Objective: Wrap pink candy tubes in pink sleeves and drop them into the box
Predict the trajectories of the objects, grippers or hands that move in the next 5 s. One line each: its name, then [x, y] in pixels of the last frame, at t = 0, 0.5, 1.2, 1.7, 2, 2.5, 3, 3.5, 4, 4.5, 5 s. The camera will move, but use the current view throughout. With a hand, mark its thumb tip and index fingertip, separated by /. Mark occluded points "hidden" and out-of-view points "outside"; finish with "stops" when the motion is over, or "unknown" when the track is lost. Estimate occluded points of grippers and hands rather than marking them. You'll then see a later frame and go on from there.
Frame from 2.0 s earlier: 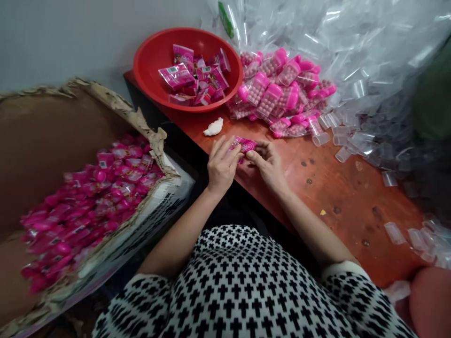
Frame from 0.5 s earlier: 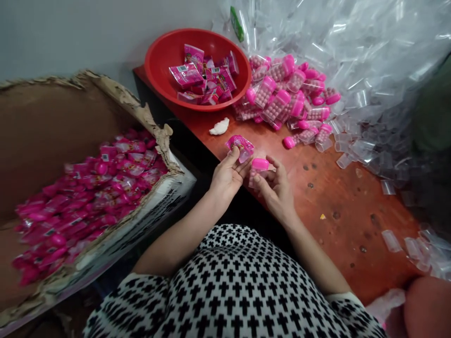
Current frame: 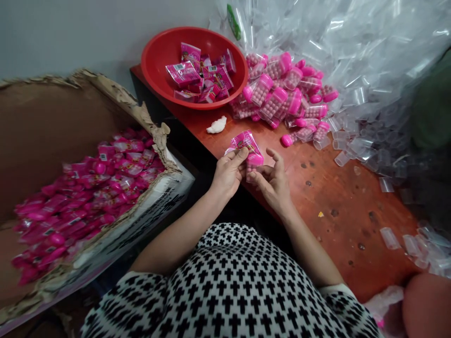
pink printed sleeve: [247, 146] [254, 141] [255, 144] [257, 150] [197, 130] hidden hidden hidden hidden hidden hidden
pink-capped candy tube: [254, 167] [255, 168] [257, 163] [258, 157] [197, 130] hidden hidden hidden hidden hidden hidden
pink printed sleeve: hidden hidden hidden hidden [242, 147] [242, 147] [245, 150] [244, 162] [239, 151] [244, 149] [251, 149]
pink-capped candy tube: [296, 137] [296, 137] [296, 137] [296, 137] [296, 137] [296, 137] [296, 137] [296, 137] [283, 154] [258, 167] [258, 167]
left hand: [251, 146]/[248, 152] [261, 151]/[255, 161] [265, 157]/[260, 164] [262, 161]/[261, 166] [211, 144]/[221, 149] [241, 153]/[243, 147] [248, 152]/[243, 139] [252, 157]/[245, 161] [232, 142]/[234, 147] [243, 144]/[245, 153] [259, 149]/[254, 159]
right hand: [251, 174]/[265, 150] [253, 171]/[267, 145] [257, 166]/[272, 149] [259, 171]/[268, 160] [256, 167]/[263, 158] [258, 164]/[260, 164] [252, 145]/[259, 137] [297, 139]/[289, 133] [280, 161]/[286, 154] [251, 172]/[258, 170] [250, 171]/[257, 171]

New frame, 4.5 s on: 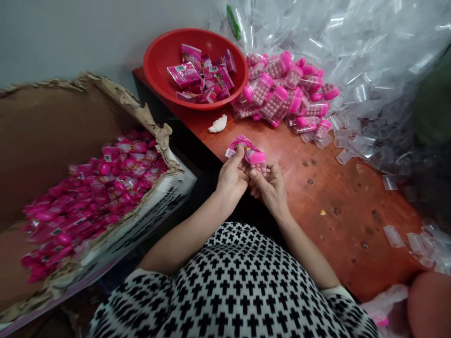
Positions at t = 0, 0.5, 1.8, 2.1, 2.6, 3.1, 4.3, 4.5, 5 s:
pink printed sleeve: [245, 148] [251, 148] [254, 152] [200, 134] hidden hidden hidden hidden hidden
pink-capped candy tube: [259, 165] [259, 166] [255, 157] [204, 134] hidden hidden hidden hidden hidden
pink printed sleeve: hidden hidden hidden [243, 145] [243, 145] [246, 146] [237, 151] stops
pink-capped candy tube: [323, 131] [323, 131] [323, 131] [323, 131] [323, 131] [323, 131] [323, 131] [324, 128] [312, 142]
left hand: [244, 143]/[246, 152] [260, 147]/[255, 158] [263, 161]/[258, 167] [207, 142]/[219, 147] [242, 153]/[243, 147] [247, 149]/[241, 135] [239, 151]/[236, 155] [240, 149]/[236, 156] [236, 142]/[238, 148]
right hand: [252, 171]/[259, 169] [251, 170]/[257, 170] [261, 168]/[263, 166] [260, 167]/[262, 165] [261, 160]/[263, 167] [253, 141]/[259, 135] [285, 131]/[291, 127] [319, 126]/[331, 125] [311, 144]/[305, 148]

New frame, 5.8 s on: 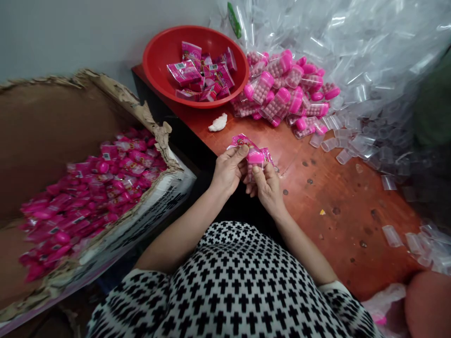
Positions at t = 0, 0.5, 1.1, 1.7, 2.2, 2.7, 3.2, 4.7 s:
pink printed sleeve: [245, 146] [255, 141] [249, 146] [247, 146] [174, 132] hidden hidden hidden
pink-capped candy tube: [254, 166] [257, 167] [254, 164] [251, 160] [178, 133] hidden hidden hidden
pink printed sleeve: [267, 157] [267, 157] [267, 157] [267, 157] [267, 157] [264, 158] [275, 152] [255, 150]
left hand: [252, 145]/[248, 152] [262, 152]/[253, 164] [261, 154]/[253, 165] [260, 158]/[254, 162] [174, 139]/[197, 139] [266, 164]/[266, 156] [271, 158]/[266, 149] [257, 145]/[255, 151]
right hand: [253, 166]/[253, 170] [257, 165]/[254, 168] [252, 166]/[253, 169] [259, 171]/[257, 164] [262, 165]/[264, 158] [286, 154]/[286, 159] [275, 146]/[278, 140] [260, 169]/[261, 170]

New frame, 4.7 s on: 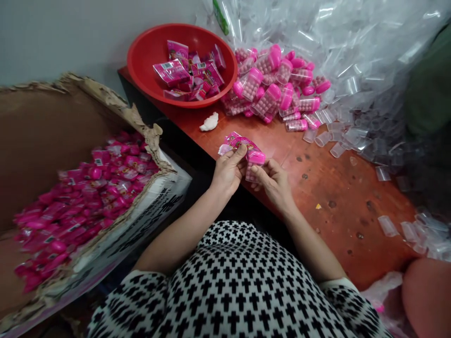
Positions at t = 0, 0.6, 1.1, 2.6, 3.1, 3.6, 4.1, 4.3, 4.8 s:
pink printed sleeve: [246, 147] [247, 143] [250, 142] [155, 119] hidden hidden hidden hidden hidden
pink-capped candy tube: [254, 167] [253, 167] [252, 167] [150, 120] hidden hidden hidden hidden hidden
pink printed sleeve: hidden hidden hidden [235, 142] [235, 142] [236, 156] [233, 157] [231, 153] [235, 147]
pink-capped candy tube: hidden hidden [269, 133] [269, 133] [269, 133] [269, 133] [270, 138] [274, 139] [253, 167]
left hand: [248, 143]/[247, 148] [256, 148]/[253, 157] [258, 153]/[248, 163] [140, 127]/[187, 124] [233, 148]/[235, 144] [238, 149]/[241, 152] [239, 152]/[235, 158] [231, 142]/[229, 149] [233, 140]/[234, 146]
right hand: [252, 166]/[254, 168] [251, 166]/[252, 167] [252, 165]/[249, 168] [261, 154]/[264, 159] [253, 153]/[257, 160] [242, 150]/[245, 142] [272, 135]/[262, 134] [278, 138]/[276, 136] [253, 171]/[258, 173]

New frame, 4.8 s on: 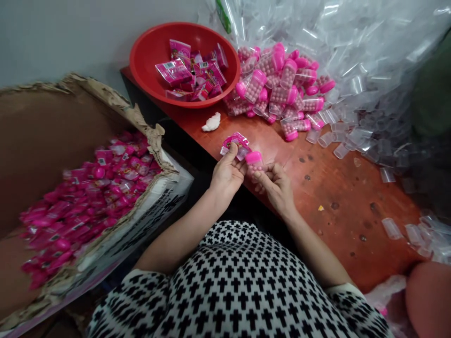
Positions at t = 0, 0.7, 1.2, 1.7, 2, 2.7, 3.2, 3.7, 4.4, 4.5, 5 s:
pink printed sleeve: [237, 147] [243, 144] [245, 141] [245, 148] [259, 163] [256, 158] [246, 137] [246, 138] [249, 142] [249, 141] [248, 145]
pink-capped candy tube: [256, 168] [252, 167] [251, 164] [249, 170] [252, 181] [249, 174] [250, 162] [249, 165] stops
left hand: [236, 141]/[237, 146] [252, 146]/[252, 156] [257, 150]/[250, 158] [256, 156]/[251, 165] [265, 175]/[256, 184] [259, 166]/[254, 172] [250, 143]/[254, 152] [257, 150]/[255, 158] stops
right hand: [255, 172]/[260, 174] [252, 169]/[256, 171] [252, 167]/[254, 171] [259, 161]/[260, 166] [253, 146]/[260, 149] [256, 142]/[265, 146] [246, 169]/[252, 165] [247, 171]/[253, 172] [250, 170]/[256, 170] [251, 170]/[255, 170] [250, 173]/[256, 175]

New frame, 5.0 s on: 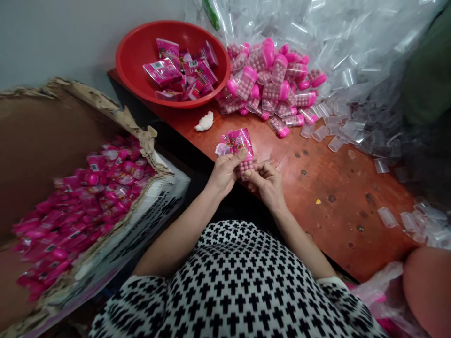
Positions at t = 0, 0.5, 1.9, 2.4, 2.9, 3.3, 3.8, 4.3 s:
pink printed sleeve: [241, 143] [244, 143] [238, 148] [226, 142] hidden hidden hidden hidden
pink-capped candy tube: [246, 164] [244, 162] [241, 156] [226, 144] hidden hidden hidden hidden
pink printed sleeve: hidden hidden hidden hidden [233, 142] [236, 139] [235, 155] [229, 146]
left hand: [250, 150]/[250, 158] [249, 154]/[250, 162] [245, 146]/[242, 156] [227, 147]/[228, 154] [232, 147]/[232, 141] [235, 148]/[234, 140] [243, 154]/[239, 159] [222, 139]/[224, 143]
right hand: [245, 170]/[251, 172] [248, 167]/[251, 168] [246, 168]/[252, 163] [244, 163]/[251, 164] [253, 157]/[258, 160] [239, 139]/[246, 133] [262, 130]/[255, 130] [281, 133]/[274, 129]

